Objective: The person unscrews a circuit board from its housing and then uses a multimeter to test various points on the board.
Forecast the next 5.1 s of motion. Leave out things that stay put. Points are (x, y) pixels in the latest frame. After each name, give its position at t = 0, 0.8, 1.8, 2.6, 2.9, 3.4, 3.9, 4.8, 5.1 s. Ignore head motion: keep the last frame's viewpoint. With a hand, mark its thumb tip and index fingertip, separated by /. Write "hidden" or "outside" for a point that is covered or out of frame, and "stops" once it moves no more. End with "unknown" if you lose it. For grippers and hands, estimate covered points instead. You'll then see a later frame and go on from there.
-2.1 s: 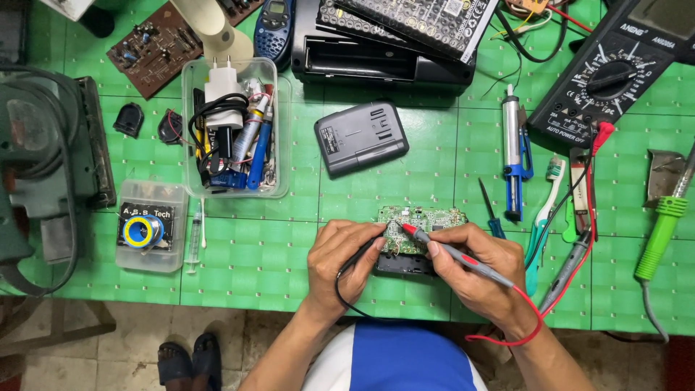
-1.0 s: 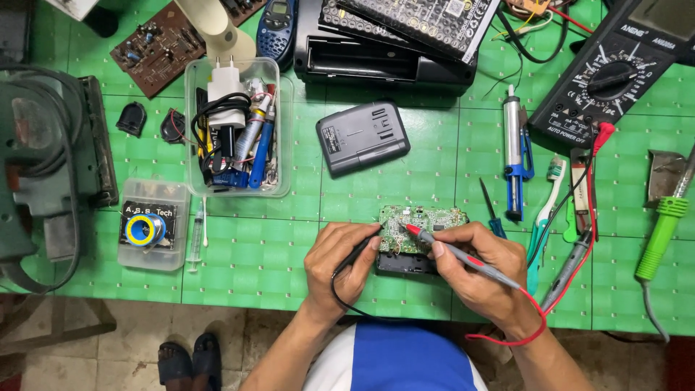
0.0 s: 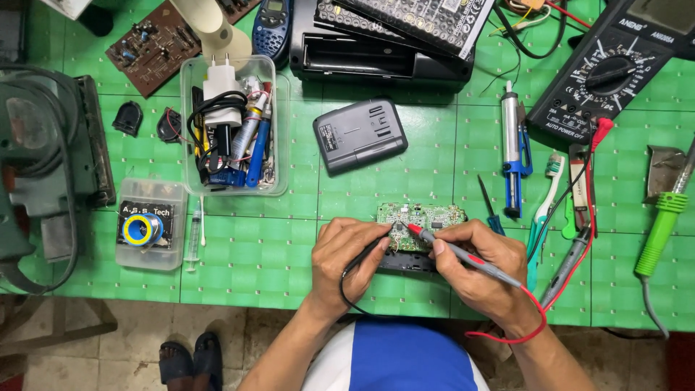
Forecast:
black multimeter probe: (366, 251) (366, 251) (370, 252) (370, 252) (370, 252) (370, 254) (373, 250) (378, 248) (379, 247)
left hand: (388, 238)/(388, 229) (391, 241)/(390, 228) (394, 240)/(396, 229) (395, 238)/(396, 228) (395, 239)/(396, 228) (395, 239)/(398, 228) (398, 241)/(399, 229) (401, 236)/(401, 224) (402, 234)/(403, 225)
right hand: (438, 242)/(442, 238) (443, 244)/(446, 241) (442, 244)/(445, 242) (443, 243)/(445, 240) (442, 242)/(446, 239) (443, 244)/(445, 240) (441, 244)/(442, 240) (452, 242)/(454, 238) (452, 241)/(454, 237)

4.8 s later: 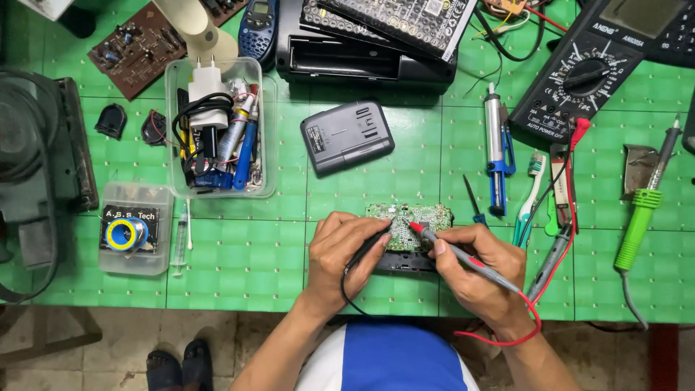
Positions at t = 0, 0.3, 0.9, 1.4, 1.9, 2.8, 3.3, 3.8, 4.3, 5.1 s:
red and grey multimeter probe: (463, 256) (461, 256) (460, 256) (460, 254) (465, 257) (464, 254) (463, 254) (465, 256) (464, 257) (491, 228)
black multimeter probe: (366, 248) (367, 246) (370, 248) (370, 249) (368, 249) (372, 250) (374, 251) (367, 252) (368, 253) (322, 267)
left hand: (389, 236)/(388, 224) (389, 233)/(390, 224) (391, 234)/(395, 225) (392, 236)/(395, 225) (391, 235)/(392, 225) (395, 236)/(398, 226) (399, 237)/(400, 228) (390, 238)/(393, 230) (393, 238)/(394, 230) (338, 255)/(340, 240)
right hand: (439, 241)/(441, 237) (439, 240)/(441, 236) (438, 244)/(440, 238) (440, 243)/(440, 239) (441, 242)/(443, 242) (441, 240)/(442, 236) (442, 243)/(441, 239) (442, 243)/(444, 239) (441, 244)/(441, 240) (454, 248)/(460, 214)

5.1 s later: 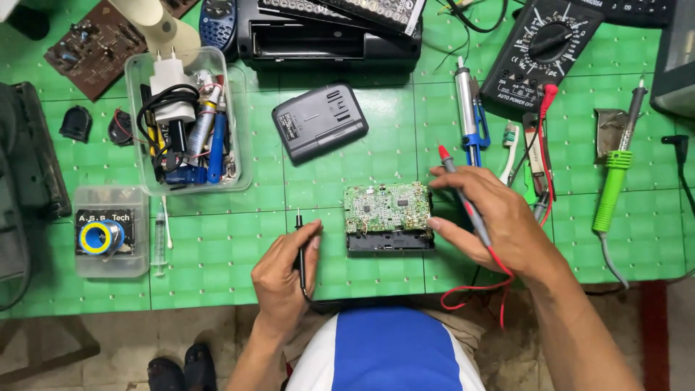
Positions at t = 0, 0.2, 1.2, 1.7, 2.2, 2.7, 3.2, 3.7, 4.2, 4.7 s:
red and grey multimeter probe: (465, 199) (447, 198) (461, 233) (469, 223) (472, 229) (379, 266) (375, 277) (457, 238) (448, 249) (454, 229)
black multimeter probe: (301, 252) (307, 255) (332, 206) (330, 214) (332, 222) (313, 224) (310, 232) (302, 239) (294, 246) (308, 260)
green and orange circuit board: (387, 209) (387, 209) (401, 196) (403, 195) (403, 197) (348, 212) (342, 212) (335, 219) (329, 225) (345, 226)
black cassette player housing with gears: (389, 239) (388, 240) (378, 214) (377, 213) (382, 201) (382, 201) (382, 201) (382, 203) (371, 206) (373, 196)
left hand: (316, 240)/(317, 224) (327, 249)/(321, 226) (355, 208)/(338, 175) (353, 213)/(339, 183) (359, 224)/(344, 190) (339, 226)/(323, 196) (342, 236)/(321, 202) (329, 242)/(309, 209) (317, 247)/(300, 218) (335, 257)/(319, 235)
right hand: (430, 222)/(433, 188) (415, 237)/(419, 189) (421, 231)/(440, 212) (432, 218)/(444, 209) (434, 226)/(448, 215) (354, 262)/(357, 258) (354, 284)/(352, 272) (427, 229)/(437, 216) (407, 245)/(427, 235) (413, 225)/(432, 220)

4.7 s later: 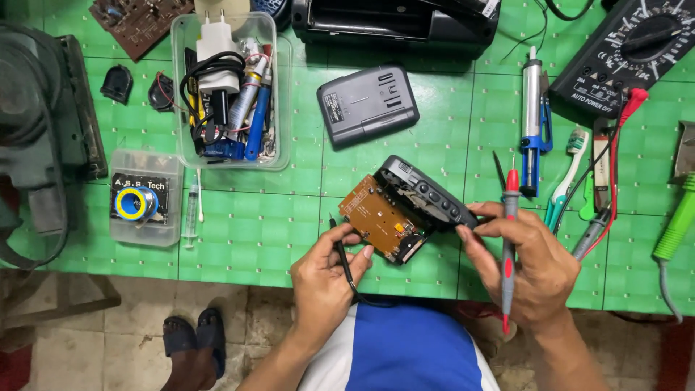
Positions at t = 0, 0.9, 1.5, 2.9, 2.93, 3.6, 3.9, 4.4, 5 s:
red and grey multimeter probe: (509, 241) (522, 219) (528, 205) (515, 170) (516, 170) (506, 170) (504, 173) (505, 175) (494, 198)
black multimeter probe: (341, 251) (319, 236) (329, 221) (337, 231) (337, 230) (332, 207) (337, 221) (334, 223) (328, 226)
green and orange circuit board: (380, 219) (381, 212) (387, 215) (400, 221) (401, 221) (399, 213) (415, 236) stops
black cassette player housing with gears: (426, 195) (429, 183) (428, 180) (427, 172) (428, 171) (423, 170) (427, 187) stops
left hand: (369, 252)/(353, 226) (343, 225)/(326, 208) (351, 213)/(343, 196) (361, 224)/(354, 206) (361, 224)/(354, 206) (352, 198)/(353, 179) (356, 214)/(361, 195) (351, 217)/(355, 197) (345, 222)/(327, 177)
right hand: (461, 230)/(486, 228) (474, 205)/(497, 203) (478, 193)/(502, 190) (482, 158)/(487, 151) (482, 158)/(487, 151) (483, 161)/(479, 154) (481, 163)/(477, 157) (480, 165)/(480, 155) (463, 197)/(464, 173)

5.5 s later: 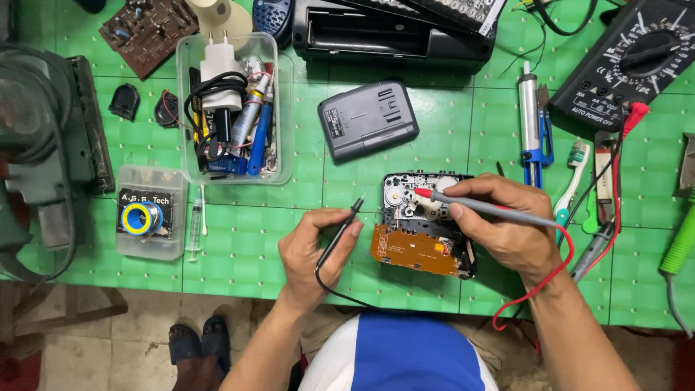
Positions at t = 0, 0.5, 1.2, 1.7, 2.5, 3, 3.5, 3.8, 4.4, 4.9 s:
red and grey multimeter probe: (484, 207) (482, 214) (473, 215) stops
black multimeter probe: (339, 234) (349, 221) (355, 219) stops
left hand: (358, 224)/(346, 216) (373, 215)/(369, 212) (376, 213)/(374, 211) (377, 212)/(375, 210) stops
right hand: (450, 202)/(451, 193) (449, 211)/(450, 205) (441, 213)/(437, 206) stops

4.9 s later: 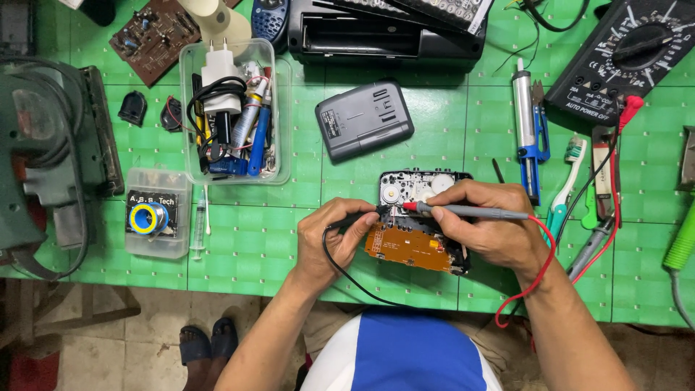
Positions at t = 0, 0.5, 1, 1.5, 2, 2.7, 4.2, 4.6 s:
red and grey multimeter probe: (466, 211) (464, 212) (466, 212) (465, 213) (466, 211) (469, 210) (545, 322) outside
black multimeter probe: (354, 217) (354, 219) (354, 219) (355, 220) (356, 220) (356, 219) (426, 289) (566, 361)
left hand: (375, 211)/(375, 209) (373, 214)/(372, 213) (373, 217)/(372, 213) (373, 218)/(372, 213) (374, 218)/(372, 214) (375, 214)/(377, 214) (417, 319)/(449, 295) outside/(587, 365)
right hand: (435, 208)/(431, 201) (434, 213)/(429, 207) (436, 214)/(430, 209) (436, 213)/(432, 210) (438, 211)/(434, 208) (437, 210)/(433, 201) (536, 338)/(517, 287) outside/(597, 371)

